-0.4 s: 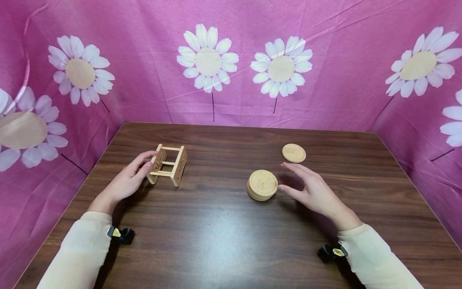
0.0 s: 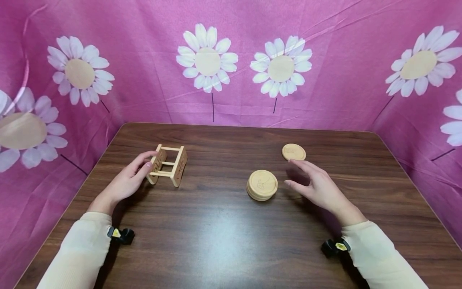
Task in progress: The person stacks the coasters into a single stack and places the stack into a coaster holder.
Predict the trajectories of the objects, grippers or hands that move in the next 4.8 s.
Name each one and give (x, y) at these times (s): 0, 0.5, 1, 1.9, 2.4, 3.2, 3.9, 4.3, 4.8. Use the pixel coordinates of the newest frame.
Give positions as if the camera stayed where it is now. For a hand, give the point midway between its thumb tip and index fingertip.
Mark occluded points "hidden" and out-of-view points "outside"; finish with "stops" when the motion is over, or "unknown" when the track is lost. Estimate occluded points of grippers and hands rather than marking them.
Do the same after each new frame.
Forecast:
round wooden coaster: (294, 153) (294, 153) (294, 153) (294, 153) (293, 153) (293, 153) (293, 154) (291, 157) (286, 162)
right hand: (294, 172) (299, 167) (300, 160) (302, 154) (303, 153) (302, 152) (302, 153) (300, 157) (295, 164)

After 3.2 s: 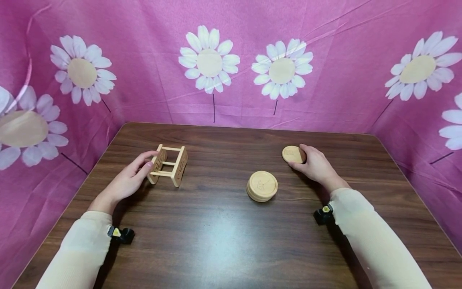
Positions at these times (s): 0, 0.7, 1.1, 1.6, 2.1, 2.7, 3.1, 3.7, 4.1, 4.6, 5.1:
round wooden coaster: (294, 155) (293, 155) (291, 158) (287, 164) (280, 172) (274, 178) (267, 181) stops
right hand: (302, 154) (303, 155) (301, 159) (295, 165) (289, 174) (282, 180) (276, 183) (272, 184) (272, 184) (279, 181) (285, 180)

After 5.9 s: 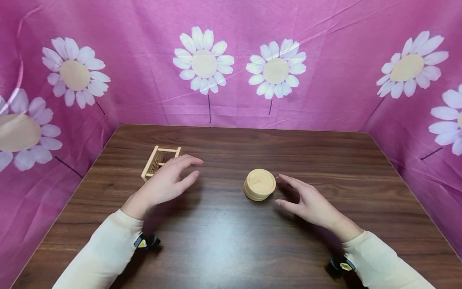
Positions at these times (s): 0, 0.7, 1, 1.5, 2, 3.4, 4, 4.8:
stack of round wooden coasters: (259, 185) (259, 185) (259, 185) (261, 184) (261, 184) (256, 179) (255, 175) (252, 166)
left hand: (203, 168) (240, 176) (250, 176) (261, 180) (267, 182) (259, 176) (255, 171) (248, 161)
right hand: (284, 189) (276, 187) (272, 187) (269, 185) (265, 186) (265, 184) (266, 179) (267, 169)

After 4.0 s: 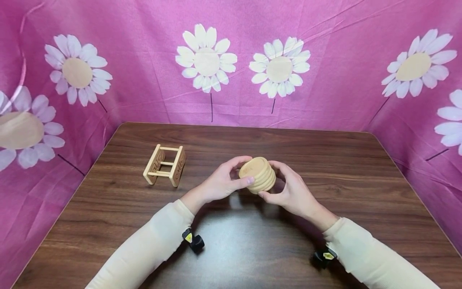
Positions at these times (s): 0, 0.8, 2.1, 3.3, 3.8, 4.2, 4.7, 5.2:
stack of round wooden coasters: (257, 175) (255, 167) (225, 167) (166, 157) (159, 157) (157, 158) (160, 158) (162, 161)
left hand: (257, 171) (250, 161) (219, 166) (159, 159) (151, 157) (149, 158) (152, 159) (156, 159)
right hand: (268, 180) (270, 170) (237, 166) (178, 154) (169, 153) (167, 153) (169, 155) (171, 157)

